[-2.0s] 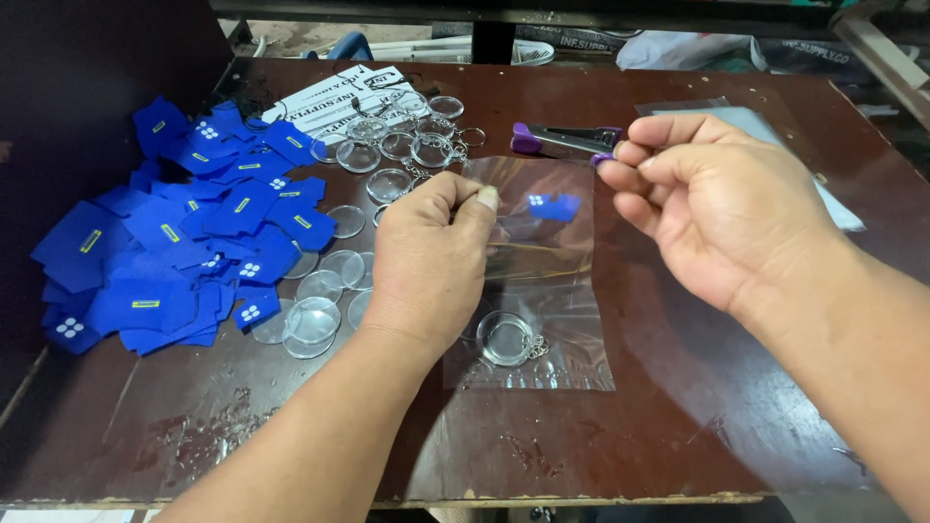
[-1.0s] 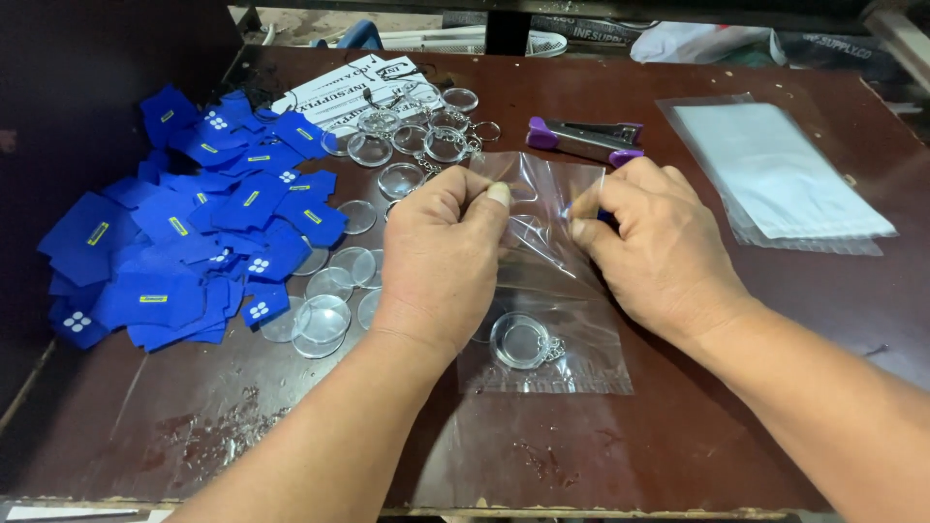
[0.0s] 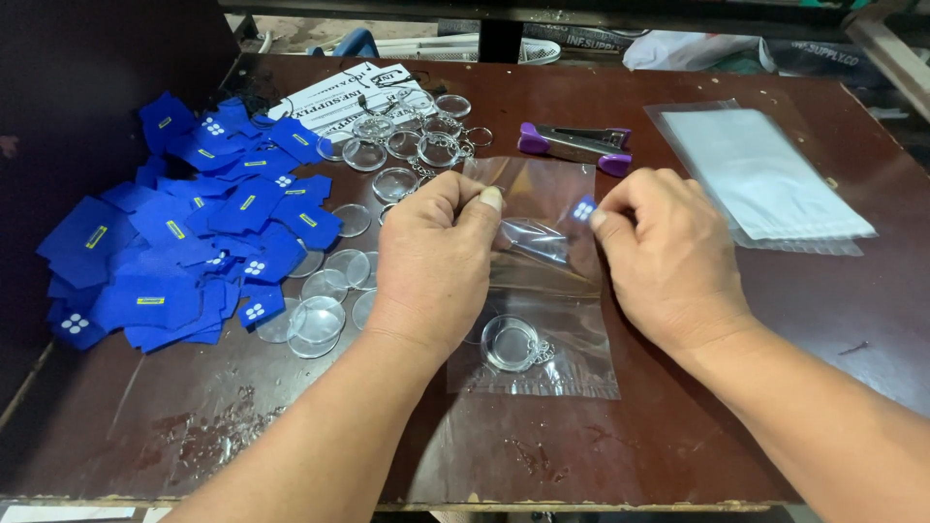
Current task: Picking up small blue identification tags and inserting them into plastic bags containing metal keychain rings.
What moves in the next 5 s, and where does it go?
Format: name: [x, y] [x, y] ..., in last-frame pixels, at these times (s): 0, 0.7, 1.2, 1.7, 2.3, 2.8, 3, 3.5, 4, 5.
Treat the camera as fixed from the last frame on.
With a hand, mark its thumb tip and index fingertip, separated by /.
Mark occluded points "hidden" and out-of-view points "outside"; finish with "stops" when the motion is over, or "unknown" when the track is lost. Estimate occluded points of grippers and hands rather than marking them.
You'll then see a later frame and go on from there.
small blue tag with white dots: [584, 212] [616, 186] [615, 185] [609, 186] [615, 184] [609, 189] [612, 191] [638, 186] [614, 209] [622, 198]
right hand: [604, 212]/[610, 225] [634, 191]/[636, 201] [638, 188]/[638, 199] [629, 188]/[631, 198] [638, 184]/[638, 195] [630, 192]/[632, 200] [633, 198]/[634, 202] [632, 198]/[624, 188] [623, 201]/[636, 172] [640, 192]/[643, 194]

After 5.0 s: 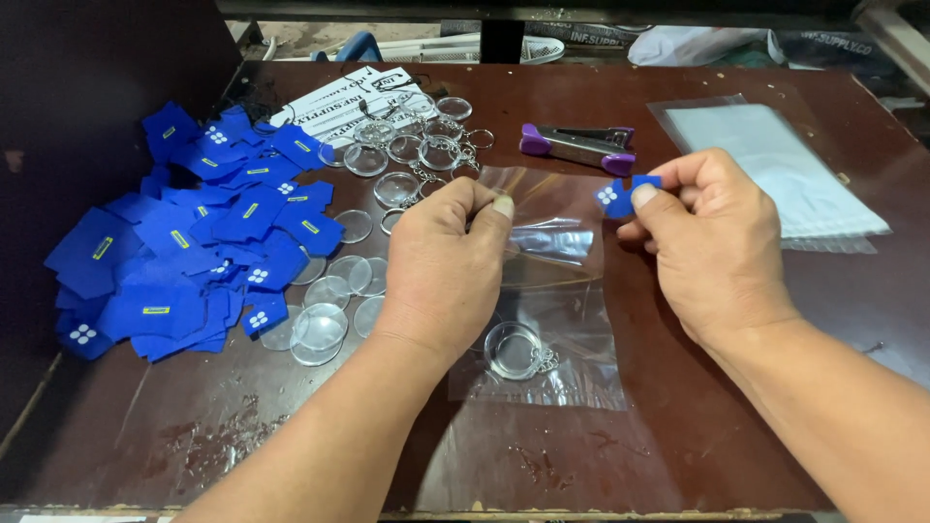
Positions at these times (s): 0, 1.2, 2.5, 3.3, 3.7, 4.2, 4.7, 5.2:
small blue tag with white dots: [625, 198] [577, 168] [588, 146] [568, 175] [571, 148] [565, 182] [591, 329] [587, 319]
right hand: [644, 191]/[646, 193] [595, 168]/[603, 172] [615, 139]/[623, 141] [594, 164]/[592, 165] [600, 143]/[600, 141] [595, 169]/[580, 167] [678, 183]/[645, 179] [594, 322]/[599, 317]

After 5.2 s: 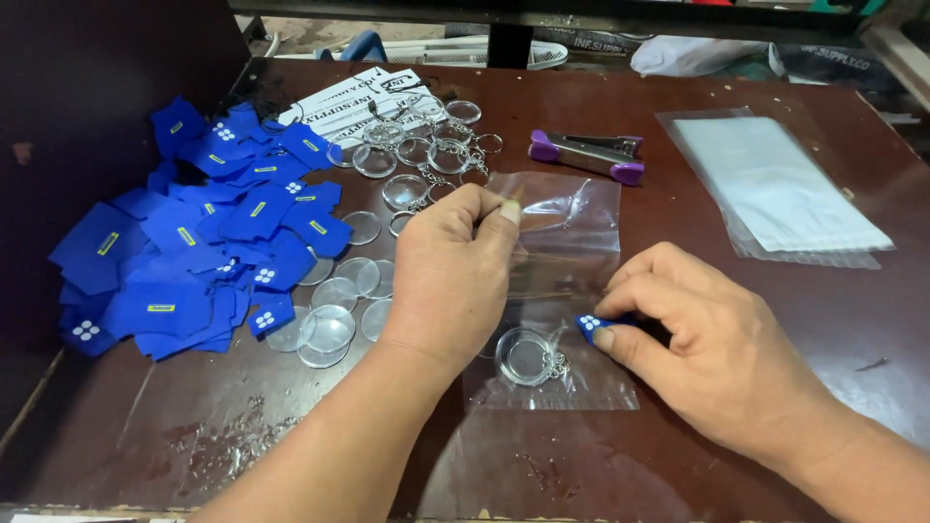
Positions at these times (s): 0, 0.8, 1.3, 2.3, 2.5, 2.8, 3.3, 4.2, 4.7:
small blue tag with white dots: [594, 328] [626, 284] [637, 135] [581, 181] [602, 132] [634, 77] [632, 101] [607, 143] [605, 160]
clear plastic bag with keychain: [549, 291] [552, 292] [551, 290] [550, 288] [576, 251] [585, 193] [577, 242] [583, 263] [578, 264]
left hand: [508, 209]/[516, 243] [509, 211]/[514, 245] [510, 209]/[512, 243] [507, 202]/[520, 233] [539, 197]/[527, 186] [477, 169]/[495, 140] [567, 169]/[551, 179] [532, 186]/[535, 221] [520, 221]/[530, 229]
right hand: [601, 331]/[606, 325] [651, 293]/[652, 300] [642, 150]/[650, 127] [597, 194]/[595, 190] [620, 145]/[622, 141] [648, 99]/[663, 89] [648, 122]/[648, 118] [621, 161]/[626, 158] [625, 176]/[622, 178]

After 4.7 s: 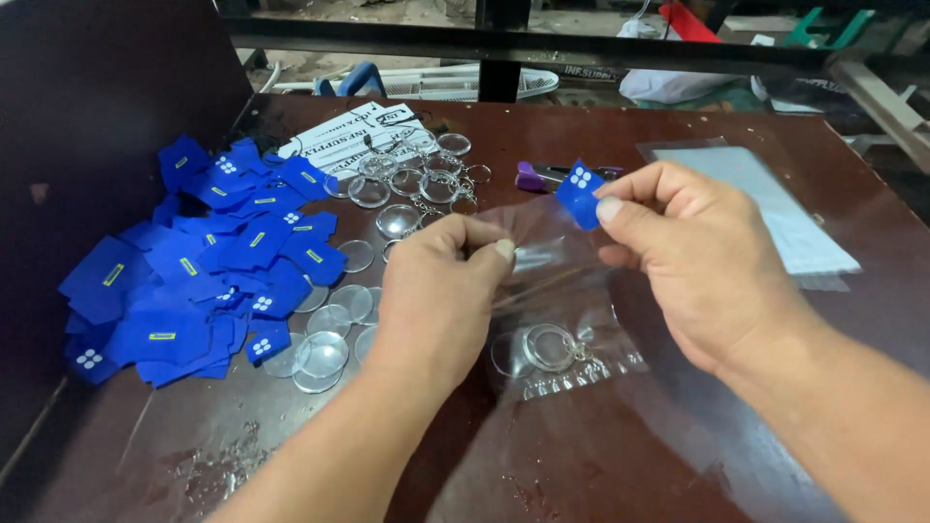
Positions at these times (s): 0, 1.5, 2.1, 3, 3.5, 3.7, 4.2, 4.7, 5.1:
small blue tag with white dots: [581, 195] [606, 157] [574, 177] [564, 234] [525, 198] [526, 280] [479, 391] stops
clear plastic bag with keychain: [559, 291] [557, 306] [557, 306] [558, 311] [542, 298] [549, 309] [550, 308] [521, 281] [520, 277]
left hand: [503, 251]/[513, 258] [512, 266]/[512, 278] [512, 264]/[510, 279] [510, 266]/[511, 280] [488, 242]/[486, 257] [496, 258]/[501, 272] [500, 248]/[503, 261] [473, 227]/[483, 238] [476, 227]/[484, 239]
right hand: [601, 208]/[598, 210] [634, 160]/[628, 175] [601, 165]/[598, 185] [593, 187]/[575, 226] [622, 184]/[597, 211] [629, 172]/[585, 197] [579, 255]/[563, 248] [514, 362]/[511, 336] [500, 382]/[511, 371]

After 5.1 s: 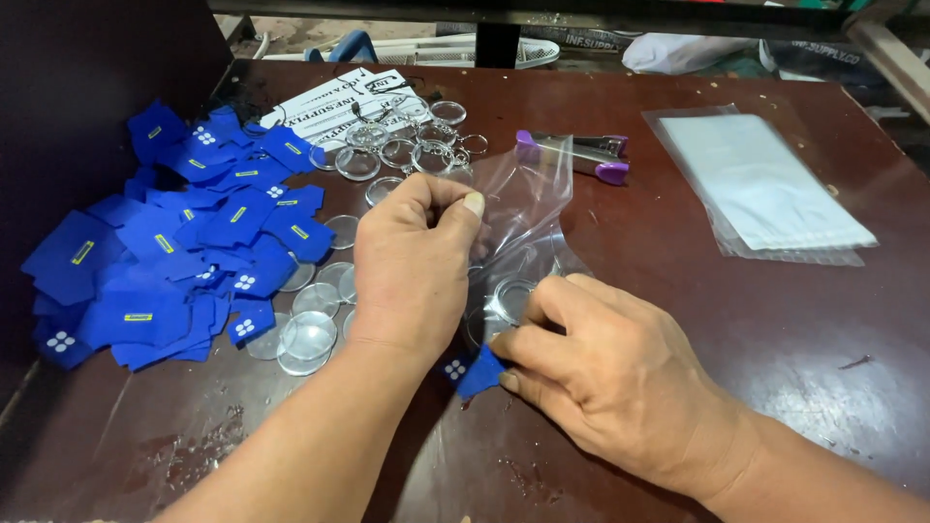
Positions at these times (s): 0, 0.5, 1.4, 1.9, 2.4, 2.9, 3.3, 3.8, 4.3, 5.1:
small blue tag with white dots: [474, 372] [478, 349] [602, 190] [563, 224] [596, 190] [616, 157] [591, 186] [576, 213] [607, 207] [600, 220]
clear plastic bag with keychain: [519, 254] [522, 251] [535, 270] [533, 273] [550, 251] [539, 255] [542, 264] [536, 275] stops
left hand: [472, 201]/[480, 213] [475, 204]/[481, 216] [478, 209]/[484, 223] [486, 199]/[489, 223] [512, 194]/[495, 220] [501, 230]/[504, 239] [512, 196]/[502, 220] [489, 214]/[492, 225] [484, 227]/[492, 229] [480, 227]/[491, 233]
right hand: [497, 365]/[509, 353] [502, 351]/[515, 350] [607, 212]/[616, 186] [574, 242]/[573, 230] [601, 206]/[602, 192] [622, 170]/[622, 166] [595, 195]/[597, 191] [585, 220]/[582, 221] [612, 214]/[607, 206] [617, 223]/[615, 210]

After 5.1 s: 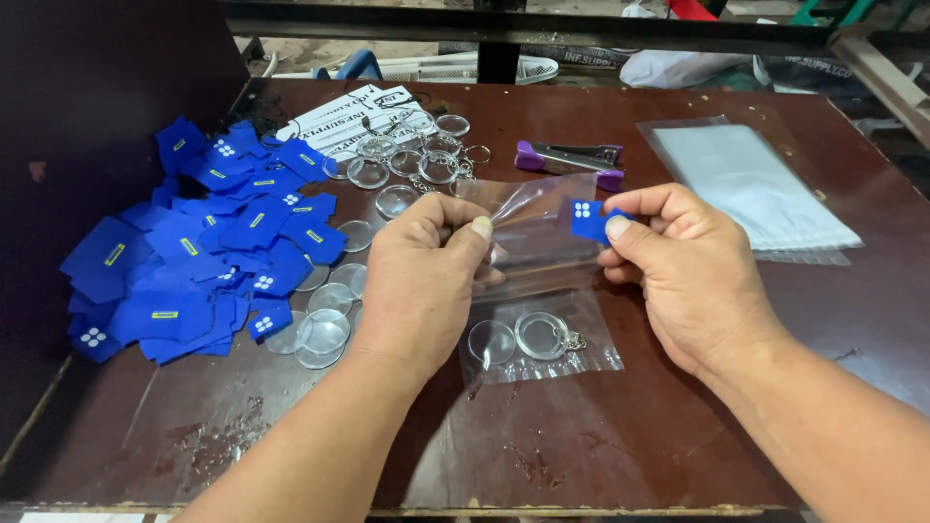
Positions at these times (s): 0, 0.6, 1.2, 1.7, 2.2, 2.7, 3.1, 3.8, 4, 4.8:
small blue tag with white dots: [594, 221] [589, 226] [603, 208] [600, 216] [601, 216] [602, 211] [613, 190] [575, 186] [571, 187] [552, 188]
left hand: [482, 228]/[492, 234] [482, 233]/[491, 239] [486, 231]/[491, 243] [487, 235]/[495, 245] [487, 237]/[497, 241] [490, 237]/[498, 245] [490, 242]/[494, 254] [502, 244]/[511, 244] [496, 237]/[500, 252] [488, 238]/[494, 261]
right hand: [611, 224]/[609, 212] [608, 223]/[604, 214] [628, 209]/[626, 209] [619, 214]/[619, 212] [614, 217]/[615, 208] [615, 209]/[619, 206] [628, 190]/[627, 184] [583, 177]/[586, 177] [581, 179]/[581, 178] [567, 191]/[564, 180]

